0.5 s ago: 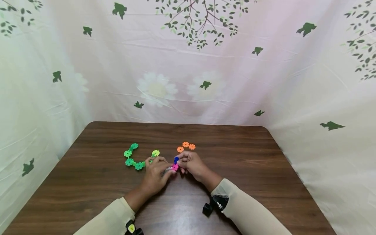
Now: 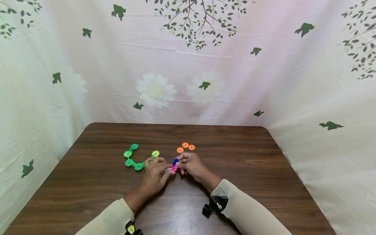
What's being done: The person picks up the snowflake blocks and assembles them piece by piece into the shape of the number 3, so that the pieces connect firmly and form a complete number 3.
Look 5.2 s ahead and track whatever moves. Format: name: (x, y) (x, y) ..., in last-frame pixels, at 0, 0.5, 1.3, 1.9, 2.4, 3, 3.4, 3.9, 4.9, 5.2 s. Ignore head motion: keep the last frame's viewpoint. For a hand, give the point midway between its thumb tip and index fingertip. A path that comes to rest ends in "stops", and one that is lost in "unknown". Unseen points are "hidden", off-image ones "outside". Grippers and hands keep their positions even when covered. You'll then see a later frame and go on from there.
blue snowflake block: (175, 161) (173, 164) (173, 165) (173, 166) (173, 166) (173, 166) (173, 165) (172, 167) (168, 167) (166, 168)
orange snowflake block: (180, 150) (180, 150) (180, 150) (181, 153) (178, 158) (176, 159) (176, 160) (175, 161) (173, 162) (171, 163)
right hand: (177, 164) (176, 165) (182, 154) (182, 154) (180, 157) (179, 160) (178, 160) (178, 162) (189, 151) (191, 149)

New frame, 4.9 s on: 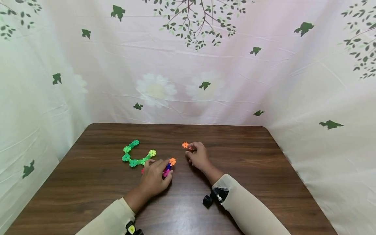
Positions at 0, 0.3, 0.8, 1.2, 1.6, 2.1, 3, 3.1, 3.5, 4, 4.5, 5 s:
blue snowflake block: (169, 166) (167, 167) (166, 168) (165, 169) (165, 169) (164, 168) (167, 170) (167, 170) (167, 171) (167, 171) (166, 174) (165, 174)
orange snowflake block: (173, 161) (171, 162) (170, 163) (170, 165) (170, 165) (170, 164) (173, 167) (173, 167) (173, 167) (173, 167) (171, 170) (170, 170)
orange snowflake block: (190, 148) (192, 147) (191, 149) (191, 149) (188, 150) (176, 157) (172, 159) (172, 159) (172, 161) stops
right hand: (189, 151) (191, 149) (193, 150) (193, 151) (189, 151) (178, 157) (175, 159) (175, 160) (175, 162) (174, 162) (176, 159) (184, 151)

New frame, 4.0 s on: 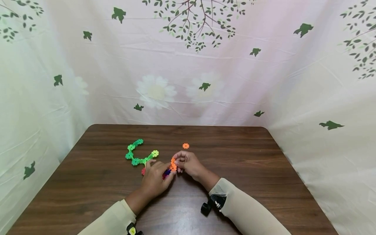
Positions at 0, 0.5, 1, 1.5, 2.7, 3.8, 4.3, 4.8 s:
orange snowflake block: (186, 146) (186, 146) (186, 146) (186, 147) (178, 157) (177, 161) stops
right hand: (175, 163) (176, 160) (184, 151) (187, 147) (180, 155) (177, 158) stops

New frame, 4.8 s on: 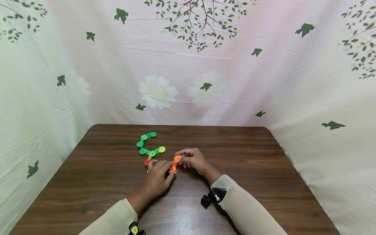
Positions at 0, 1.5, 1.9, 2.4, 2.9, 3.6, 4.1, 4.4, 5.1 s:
multicolored snowflake block assembly: (152, 153) (153, 153) (154, 154) (155, 154) (155, 154) (158, 156) (161, 153) stops
blue snowflake block: hidden hidden hidden hidden hidden (176, 170) (182, 164) (182, 163) hidden
orange snowflake block: (173, 170) (175, 171) (175, 172) (175, 172) (175, 170) (181, 166) (187, 160) (187, 160) hidden
orange snowflake block: (175, 164) (176, 167) (176, 167) (177, 168) (176, 166) (181, 162) (186, 156) (186, 156) hidden
orange snowflake block: (177, 159) (178, 161) (179, 162) (179, 163) (178, 161) (182, 157) (186, 151) stops
left hand: (177, 170) (178, 171) (179, 173) (179, 172) (178, 170) (164, 157) (163, 155) (160, 153) (159, 152)
right hand: (180, 158) (181, 162) (181, 163) (181, 164) (181, 161) (185, 156) (190, 149) (190, 148) (167, 165)

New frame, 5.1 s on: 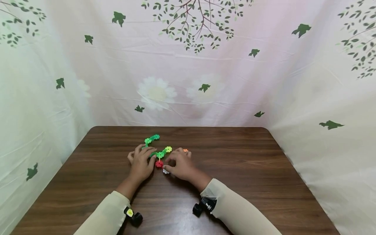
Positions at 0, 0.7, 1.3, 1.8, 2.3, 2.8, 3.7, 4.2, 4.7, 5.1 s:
multicolored snowflake block assembly: (160, 155) (160, 156) (166, 161) (171, 166) (170, 168) (170, 168) (173, 167) (178, 163) (182, 158) (182, 159)
blue snowflake block: hidden hidden hidden (181, 148) (181, 147) (180, 146) (176, 146) stops
orange snowflake block: hidden hidden (181, 144) (177, 146) (176, 145) (176, 145) (171, 145) (168, 146) (170, 147) (172, 148)
orange snowflake block: hidden hidden (177, 143) (172, 146) (171, 145) (172, 145) (166, 147) (166, 149) (169, 149) (171, 150)
orange snowflake block: (186, 151) (182, 146) (172, 142) (167, 147) (167, 145) (167, 146) (162, 149) (162, 152) (168, 152) (171, 153)
left hand: (158, 153) (157, 158) (161, 164) (169, 172) (169, 164) (169, 165) (170, 166) (175, 166) (180, 167) (181, 168)
right hand: (166, 166) (170, 166) (179, 159) (184, 161) (185, 160) (187, 167) (185, 165) (188, 154) stops

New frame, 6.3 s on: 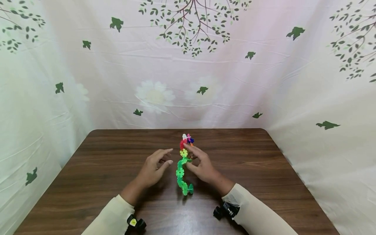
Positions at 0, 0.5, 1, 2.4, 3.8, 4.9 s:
blue snowflake block: (192, 140) (183, 144) (183, 146) (184, 140) (178, 148) (173, 143)
orange snowflake block: hidden hidden hidden (187, 145) (176, 153) (169, 146)
orange snowflake block: hidden hidden hidden (188, 147) hidden (166, 150)
orange snowflake block: hidden hidden hidden (190, 150) (171, 162) (164, 154)
left hand: (175, 157) (179, 160) (179, 166) (180, 164) (181, 163) (176, 164)
right hand: (188, 154) (186, 160) (184, 161) (184, 164) (183, 163) (189, 153)

